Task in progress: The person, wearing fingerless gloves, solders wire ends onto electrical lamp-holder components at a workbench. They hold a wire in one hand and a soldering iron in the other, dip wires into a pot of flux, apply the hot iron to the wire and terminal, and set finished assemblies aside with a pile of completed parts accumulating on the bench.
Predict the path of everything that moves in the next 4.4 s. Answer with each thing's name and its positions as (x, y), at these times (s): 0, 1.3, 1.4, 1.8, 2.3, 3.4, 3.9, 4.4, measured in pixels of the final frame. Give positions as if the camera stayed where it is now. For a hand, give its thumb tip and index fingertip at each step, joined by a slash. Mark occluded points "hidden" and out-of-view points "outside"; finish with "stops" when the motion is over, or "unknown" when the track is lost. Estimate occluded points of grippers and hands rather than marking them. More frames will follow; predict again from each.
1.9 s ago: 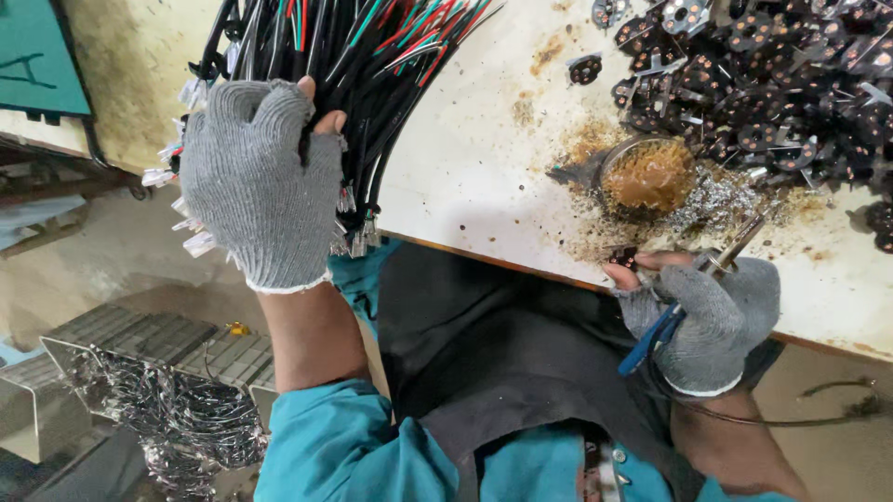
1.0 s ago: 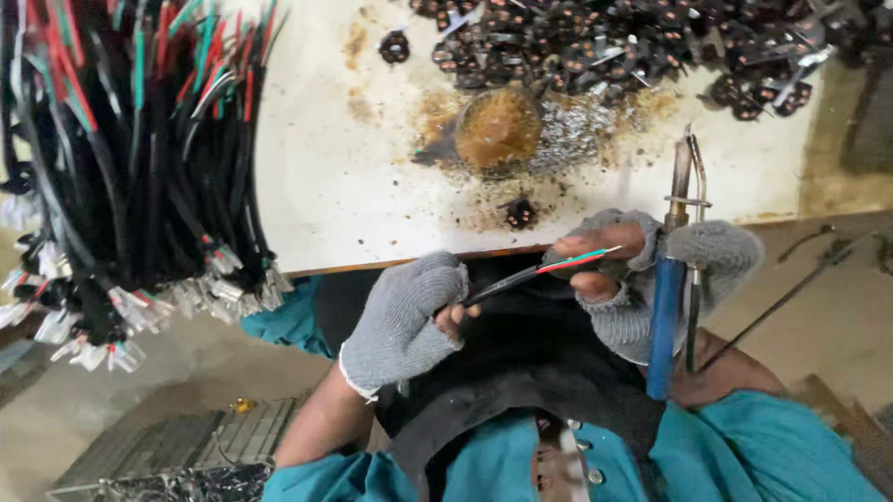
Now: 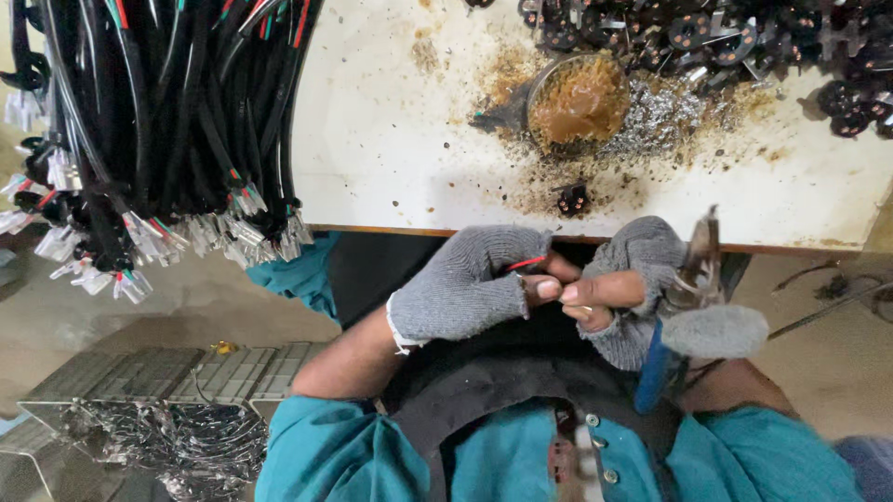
blue-handled soldering iron: (679, 314) (680, 263) (680, 263) (679, 274) (671, 236) (638, 245) (637, 277) (628, 298)
black cable with red and green leads: (513, 271) (522, 253) (524, 252) (531, 268) (469, 154) (470, 233) (518, 240) (526, 246)
left hand: (554, 293)/(566, 277) (549, 268)/(530, 256) (551, 271)/(532, 255) (557, 276)/(546, 258) (518, 143)/(491, 142) (516, 221)/(496, 223) (542, 259)/(519, 223) (547, 233)/(529, 229)
right hand: (551, 269)/(566, 259) (574, 262)/(589, 252) (578, 262)/(589, 253) (582, 265)/(593, 259) (596, 203)/(625, 222) (553, 233)/(604, 222) (588, 287)/(611, 247) (594, 295)/(600, 273)

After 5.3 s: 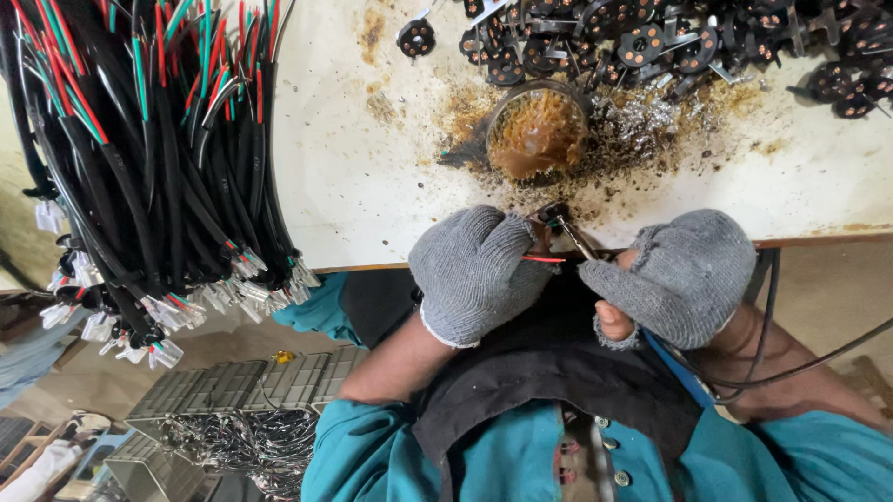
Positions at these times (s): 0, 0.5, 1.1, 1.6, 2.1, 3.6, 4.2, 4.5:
blue-handled soldering iron: (631, 310) (623, 301) (626, 302) (628, 305) (622, 302) (658, 244) (660, 228) (643, 248)
right hand: (596, 305)/(593, 282) (601, 301)/(593, 278) (605, 307)/(593, 281) (606, 307)/(589, 280) (606, 307)/(588, 281) (588, 243)/(580, 222) (594, 206)/(596, 195) (550, 261)/(570, 227)

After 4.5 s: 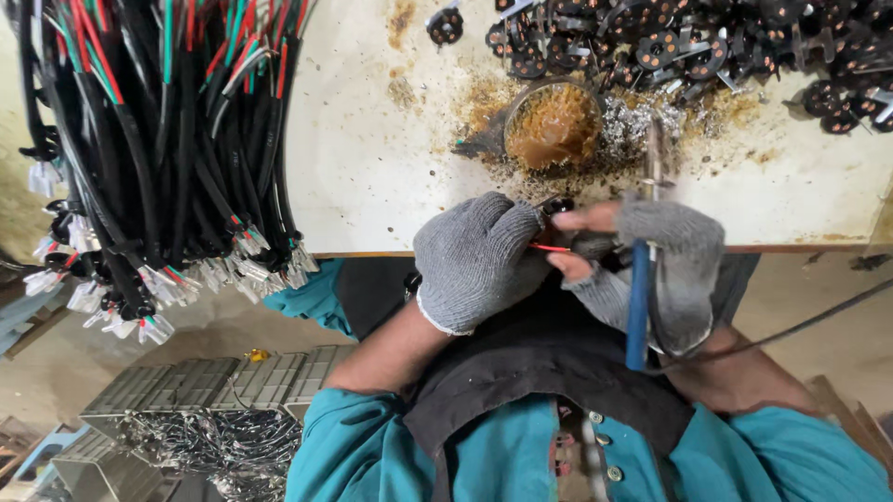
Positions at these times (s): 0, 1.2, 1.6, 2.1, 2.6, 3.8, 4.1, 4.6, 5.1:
blue-handled soldering iron: (643, 247) (643, 257) (643, 266) (665, 266) (717, 239) (699, 243) (697, 242) (687, 278) (610, 269)
black cable with red and green leads: (534, 247) (533, 263) (530, 268) (533, 288) (468, 179) (469, 179) (468, 176) (523, 291) (520, 235)
round black lamp-holder terminal disc: (557, 208) (548, 246) (571, 238) (498, 219) (434, 102) (441, 101) (443, 102) (577, 248) (548, 223)
left hand: (554, 255)/(528, 236) (527, 275)/(523, 257) (535, 289)/(538, 271) (555, 293)/(540, 283) (496, 171)/(476, 172) (507, 174)/(484, 171) (506, 164)/(486, 171) (550, 324)/(533, 315) (527, 268)/(515, 245)
right hand: (553, 256)/(575, 224) (556, 262)/(568, 258) (568, 283)/(580, 269) (576, 292)/(590, 277) (619, 216)/(644, 220) (595, 217)/(619, 221) (599, 212)/(623, 217) (601, 258)/(600, 232) (564, 246)/(562, 222)

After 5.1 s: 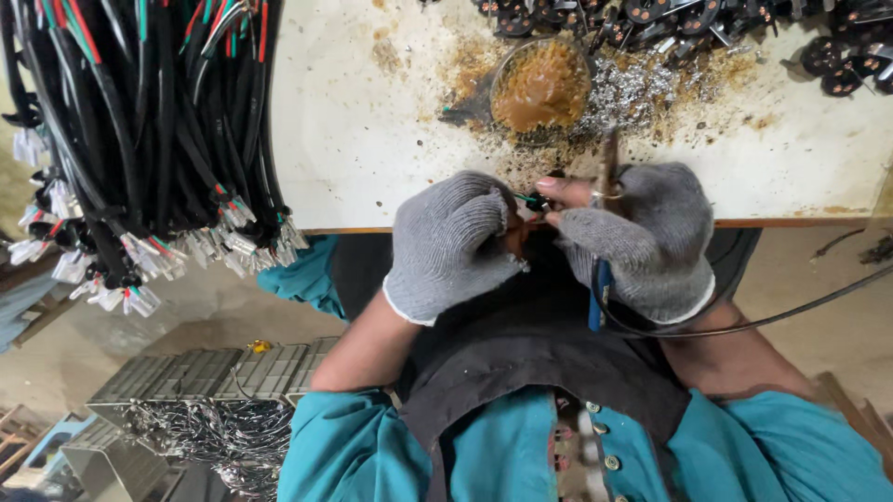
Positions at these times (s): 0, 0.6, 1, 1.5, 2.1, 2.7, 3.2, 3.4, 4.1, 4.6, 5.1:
blue-handled soldering iron: (603, 244) (604, 235) (603, 236) (615, 282) (609, 278) (629, 281) (615, 282) (615, 282) (622, 286) (621, 288) (636, 284)
black cable with red and green leads: (512, 212) (528, 212) (523, 215) (525, 211) (525, 207) stops
left hand: (519, 246)/(506, 222) (523, 214)/(516, 209) (531, 220)/(521, 207) stops
right hand: (555, 221)/(554, 197) (559, 226)/(554, 204) (545, 231)/(552, 224) (577, 286)/(579, 257) (584, 286)/(582, 274) (594, 276)/(595, 257) (584, 275)/(577, 250) (586, 272)/(581, 251) (592, 278)/(584, 256) (599, 283)/(586, 257) (601, 274)/(606, 259)

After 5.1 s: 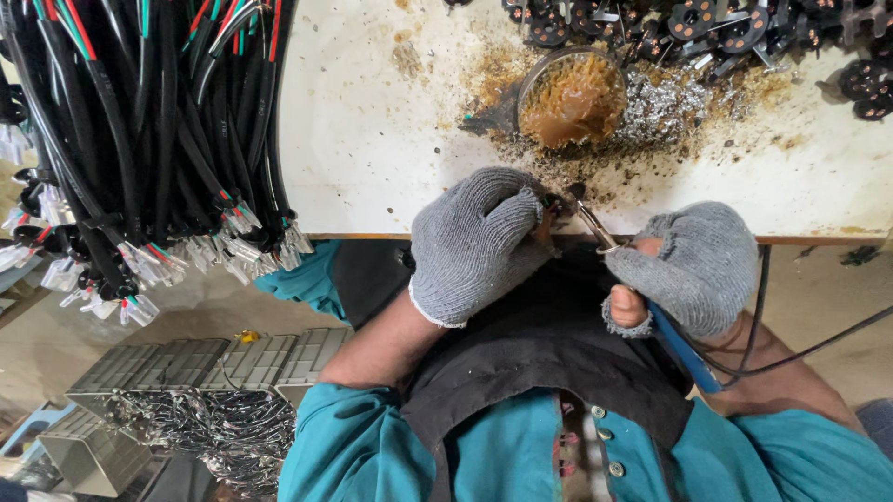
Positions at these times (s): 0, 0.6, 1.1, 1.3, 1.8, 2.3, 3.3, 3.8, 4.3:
blue-handled soldering iron: (645, 293) (800, 200) (825, 171) (731, 213) (683, 233) (646, 234) (636, 243) (724, 239) (661, 254)
black cable with red and green leads: (544, 215) (545, 214) (546, 213) (545, 214) (540, 220) (541, 226) (540, 219) (534, 232) (546, 239)
round black lamp-holder terminal disc: (557, 205) (557, 202) (559, 196) (558, 198) (559, 199) (562, 202) (566, 198) (568, 213) (571, 224)
round black lamp-holder terminal disc: hidden hidden hidden (621, 194) (604, 208) (609, 198) (619, 178) (618, 180) hidden
left hand: (545, 228)/(533, 222) (541, 226)/(532, 212) (551, 224)/(537, 207) (550, 237)/(535, 217) (547, 218)/(539, 205) (549, 228)/(543, 202) (551, 234)/(541, 211) (544, 236)/(527, 224) (539, 252)/(542, 228)
right hand: (608, 281)/(616, 267) (845, 222)/(780, 157) (712, 132)/(745, 131) (650, 181)/(677, 184) (620, 219)/(623, 211) (593, 207)/(586, 200) (594, 221)/(610, 205) (609, 203)/(637, 189) (584, 261)/(597, 216)

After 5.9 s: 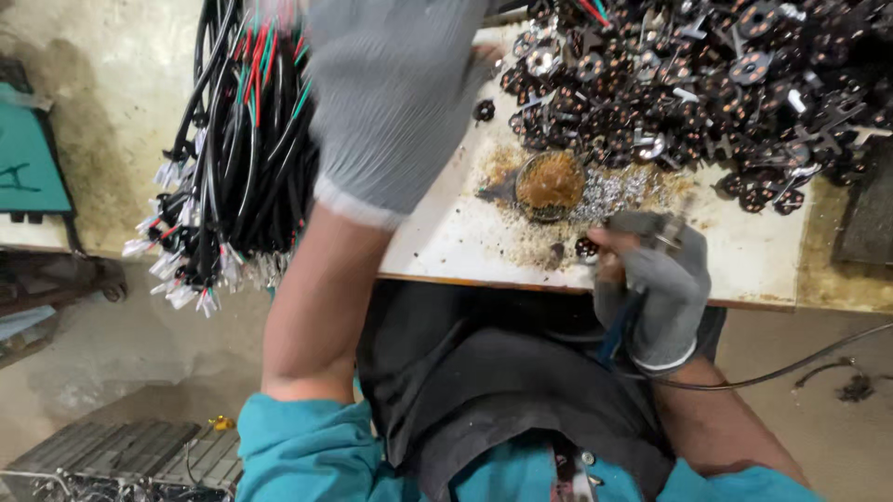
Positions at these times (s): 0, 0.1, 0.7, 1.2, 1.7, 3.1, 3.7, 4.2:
blue-handled soldering iron: (642, 286) (625, 273) (617, 276) (611, 282) (604, 282) (630, 343) (633, 331) (661, 350)
round black lamp-holder terminal disc: (587, 247) (584, 249) (566, 252) stops
black cable with red and green leads: hidden hidden (268, 196) (280, 181) (167, 314) (478, 313) (523, 326) (510, 320)
right hand: (613, 251)/(610, 234) (608, 260)/(599, 239) (557, 255)/(575, 244) (557, 263)/(572, 249) (564, 264)/(586, 240) (582, 362)/(594, 315) (556, 324)/(561, 316) (570, 345)/(585, 329)

